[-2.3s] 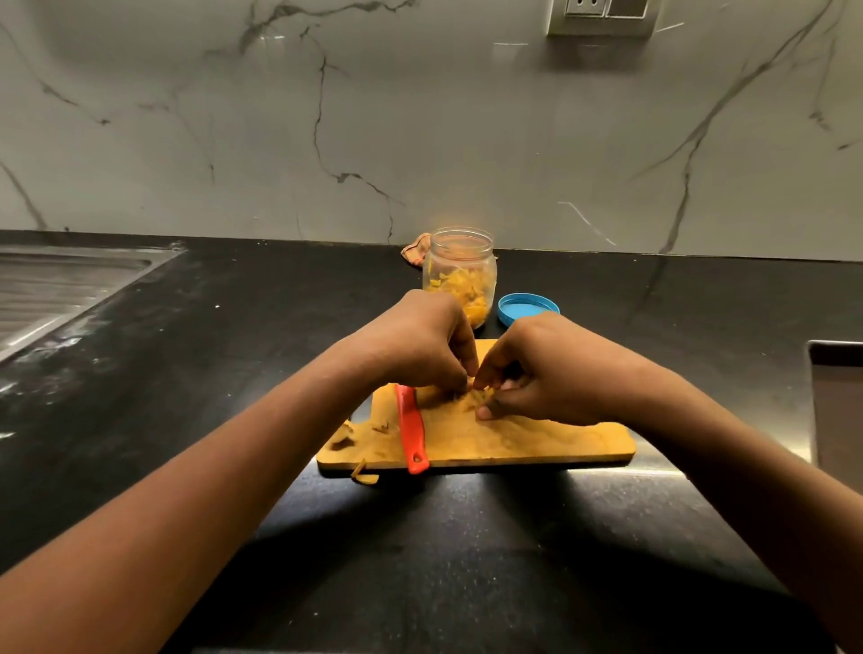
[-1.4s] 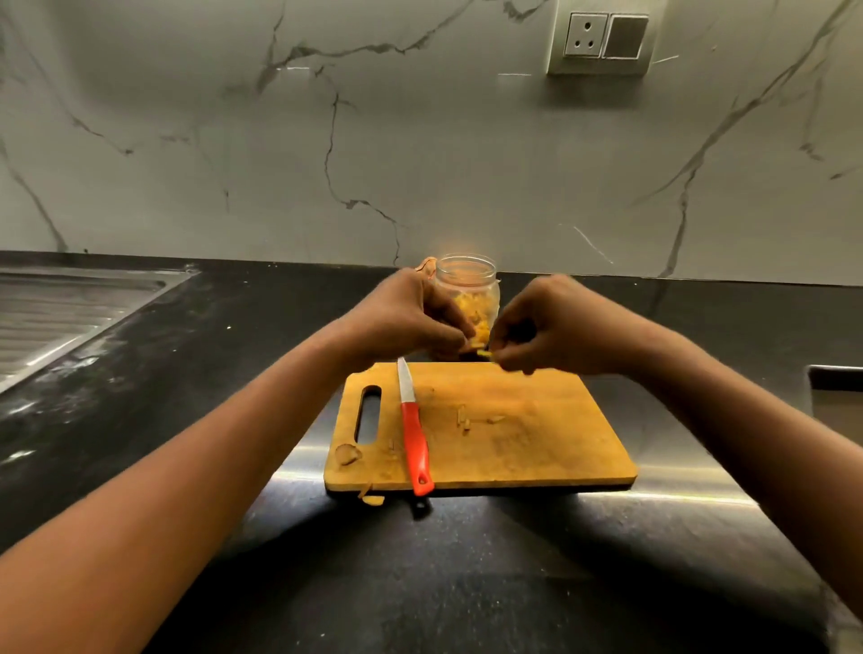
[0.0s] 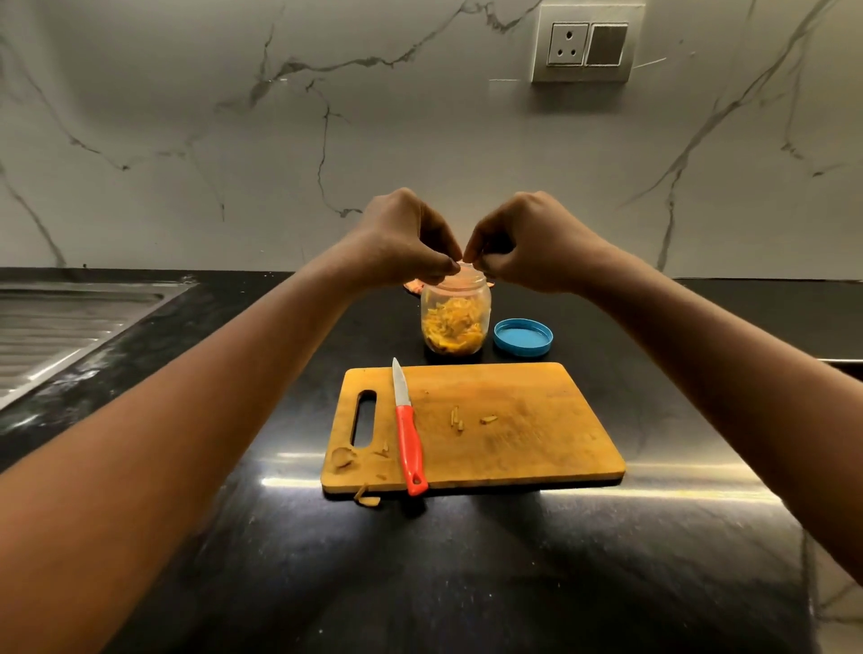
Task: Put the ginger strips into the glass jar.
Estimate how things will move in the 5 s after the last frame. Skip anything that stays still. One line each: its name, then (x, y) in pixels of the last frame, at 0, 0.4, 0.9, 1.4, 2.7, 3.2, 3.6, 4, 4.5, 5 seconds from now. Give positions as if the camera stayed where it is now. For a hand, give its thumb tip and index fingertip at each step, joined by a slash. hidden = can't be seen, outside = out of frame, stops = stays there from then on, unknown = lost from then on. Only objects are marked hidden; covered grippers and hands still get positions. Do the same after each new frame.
blue jar lid: (523, 337) (523, 337) (523, 337) (523, 337) (523, 337) (524, 336) (521, 336) (512, 253) (454, 254) (447, 264)
few ginger strips: (468, 419) (475, 413) (474, 417) (471, 365) hidden hidden hidden hidden hidden hidden
left hand: (458, 265)/(459, 258) (478, 425)/(466, 399) (460, 417)/(472, 409) (461, 365)/(462, 360) (454, 247)/(459, 237) (452, 327)/(435, 266) (463, 331)/(438, 275) (465, 329)/(439, 274) (462, 325)/(437, 274) (458, 327)/(435, 271)
right hand: (483, 257)/(467, 255) (487, 415)/(470, 400) (489, 412)/(487, 423) (484, 374)/(485, 382) (500, 250)/(474, 249) (506, 337)/(500, 297) (499, 346)/(497, 313) (488, 254)/(512, 226) (445, 265)/(470, 252) (458, 282)/(410, 256)

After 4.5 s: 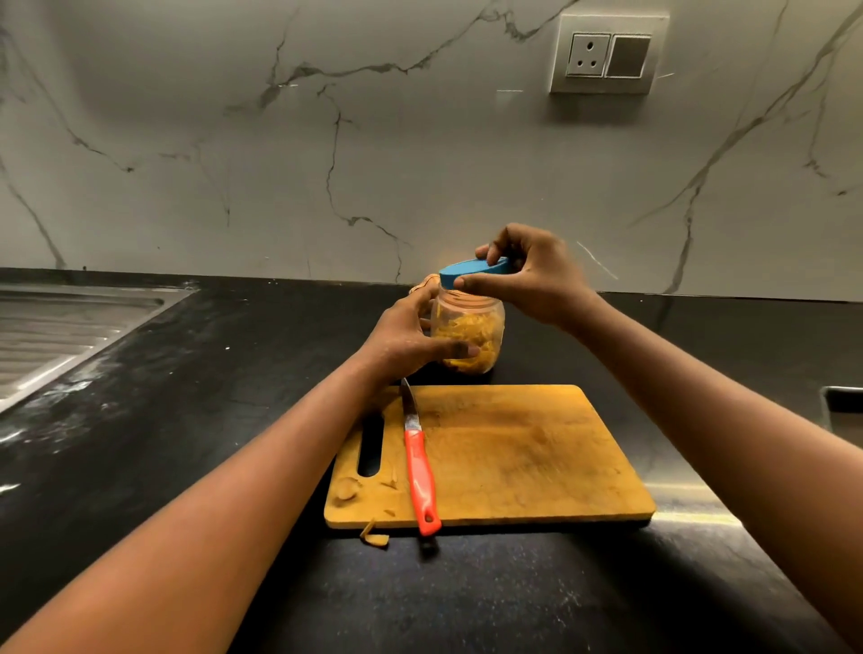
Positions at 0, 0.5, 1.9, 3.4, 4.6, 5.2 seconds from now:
glass jar: (468, 328) (467, 329) (467, 332) (468, 333) (571, 291) (590, 277)
blue jar lid: (475, 272) (468, 283) (469, 287) (469, 288) (574, 256) (597, 244)
left hand: (475, 344)/(449, 288) (471, 345)/(447, 285) (476, 347)/(447, 288) (473, 345)/(444, 285) (585, 300)/(546, 265) (602, 283)/(560, 261)
right hand: (462, 282)/(487, 267) (473, 299)/(424, 271) (467, 299)/(428, 270) (469, 300)/(436, 279) (572, 265)/(562, 246) (597, 253)/(593, 239)

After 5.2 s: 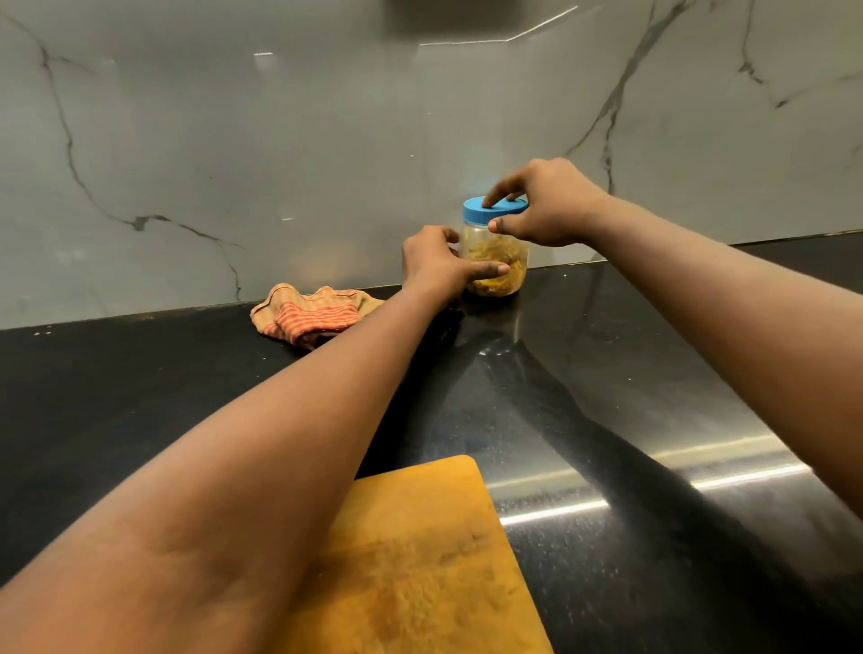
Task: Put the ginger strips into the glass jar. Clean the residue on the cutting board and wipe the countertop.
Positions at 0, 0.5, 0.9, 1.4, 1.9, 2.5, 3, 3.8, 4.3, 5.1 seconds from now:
wooden cutting board: (391, 580) (391, 580) (391, 580) (391, 580) (317, 567) (362, 559) (503, 545) outside outside outside
red-handled knife: outside outside outside outside outside (192, 609) (388, 544) outside outside outside
left hand: (507, 263)/(455, 239) (478, 266)/(421, 238) (341, 400)/(315, 355) outside/(10, 609) outside (30, 640)/(73, 622) (200, 602)/(222, 578) outside outside outside
right hand: (491, 223)/(486, 204) (487, 208)/(483, 173) (336, 355)/(310, 297) outside outside outside/(101, 646) (359, 625)/(356, 523) outside outside outside

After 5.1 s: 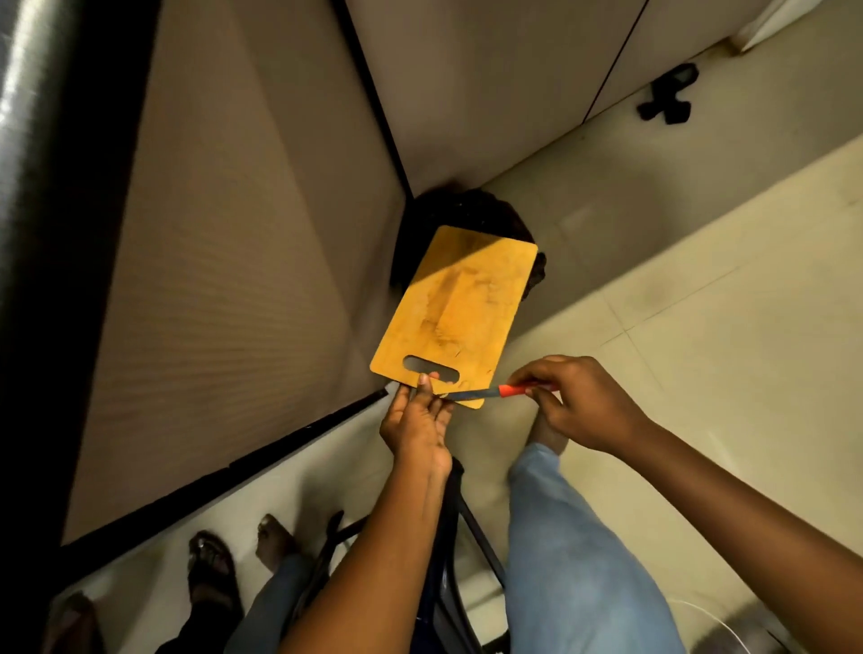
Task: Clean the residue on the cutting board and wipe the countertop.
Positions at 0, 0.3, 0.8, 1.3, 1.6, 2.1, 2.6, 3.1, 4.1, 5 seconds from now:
wooden cutting board: (456, 313) (444, 306) (429, 324) (430, 334) (429, 338) (427, 331) (431, 333) (433, 319) (465, 308) outside
red-handled knife: (503, 391) (498, 359) (480, 303) (448, 337) (472, 309) (450, 334) (492, 287) (419, 330) (519, 252) outside
left hand: (430, 379)/(419, 376) (423, 364)/(408, 368) (413, 375)/(398, 380) (411, 380)/(393, 388) (410, 378)/(393, 383) (408, 369)/(387, 377) (409, 374)/(394, 376) (412, 359)/(395, 362) (434, 365)/(424, 357) unknown
right hand: (537, 393)/(510, 385) (529, 358)/(504, 353) (509, 304)/(489, 301) (478, 337)/(456, 332) (498, 319)/(480, 306) (478, 333)/(458, 328) (515, 301)/(501, 285) (445, 331)/(428, 324) (531, 265)/(525, 248) unknown

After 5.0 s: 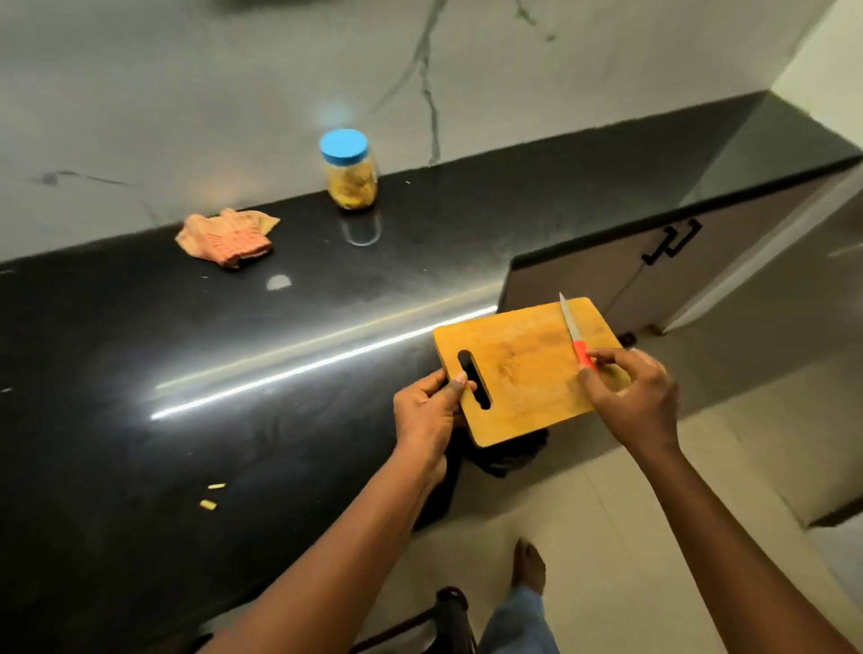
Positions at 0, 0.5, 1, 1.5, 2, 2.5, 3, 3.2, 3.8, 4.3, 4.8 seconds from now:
wooden cutting board: (531, 368) (309, 345) (232, 335) (241, 329) (297, 310) stops
red-handled knife: (578, 345) (358, 317) (280, 312) (292, 310) (334, 293) stops
orange checked cloth: (227, 236) (227, 236) (227, 236) (227, 236) (212, 237) (212, 259) (150, 316) (145, 355) (119, 490) (167, 510) (353, 406)
left hand: (463, 380)/(465, 368) (217, 371)/(225, 367) (141, 355)/(149, 372) (170, 362)/(142, 374) (180, 349)/(160, 363) (187, 353)/(152, 368) (128, 360)/(134, 354) (59, 364)/(61, 357) (59, 395)/(70, 393) (100, 424)/(108, 424) (140, 422)/(147, 421)
right hand: (584, 369)/(589, 358) (346, 350)/(358, 327) (258, 341)/(269, 319) (268, 338)/(281, 316) (189, 259)/(204, 225) (185, 273)/(193, 268) (164, 322)/(153, 317) (155, 368)/(138, 354) (116, 482)/(112, 466) (155, 551)/(118, 521) (365, 445)/(320, 418)

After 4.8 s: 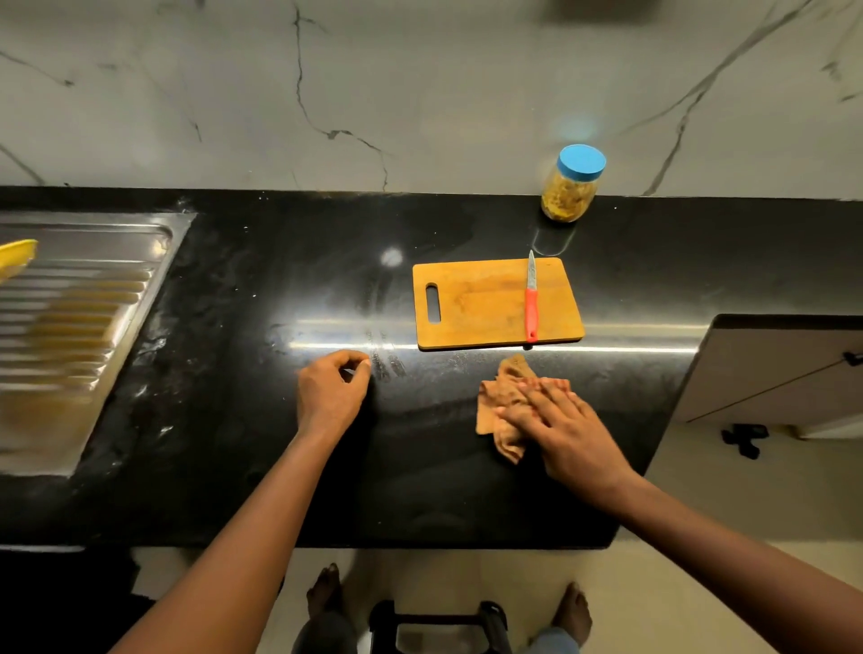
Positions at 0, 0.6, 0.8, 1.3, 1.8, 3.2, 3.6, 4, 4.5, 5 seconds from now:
wooden cutting board: (496, 302) (496, 302) (496, 302) (496, 302) (492, 303) (401, 218) (415, 212) (413, 224) (428, 241) (448, 278)
red-handled knife: (531, 297) (531, 297) (531, 297) (531, 297) (531, 297) (442, 197) (457, 190) (456, 204) (469, 221) (489, 263)
orange checked cloth: (519, 407) (385, 401) (403, 402) (543, 388) (543, 384) (537, 269) (501, 273) (427, 317) (582, 298) (429, 368)
left hand: (365, 360)/(368, 361) (351, 352)/(354, 350) (361, 353)/(363, 349) (426, 321)/(408, 331) (425, 311)/(417, 309) (329, 238)/(334, 230) (342, 234)/(345, 226) (345, 244)/(348, 235) (360, 260)/(362, 252) (382, 290)/(385, 281)
right hand: (541, 451)/(505, 410) (371, 445)/(361, 394) (393, 434)/(385, 389) (533, 421)/(534, 383) (538, 427)/(533, 385) (517, 283)/(531, 263) (504, 284)/(499, 274) (420, 352)/(424, 319) (578, 307)/(572, 294) (423, 411)/(423, 368)

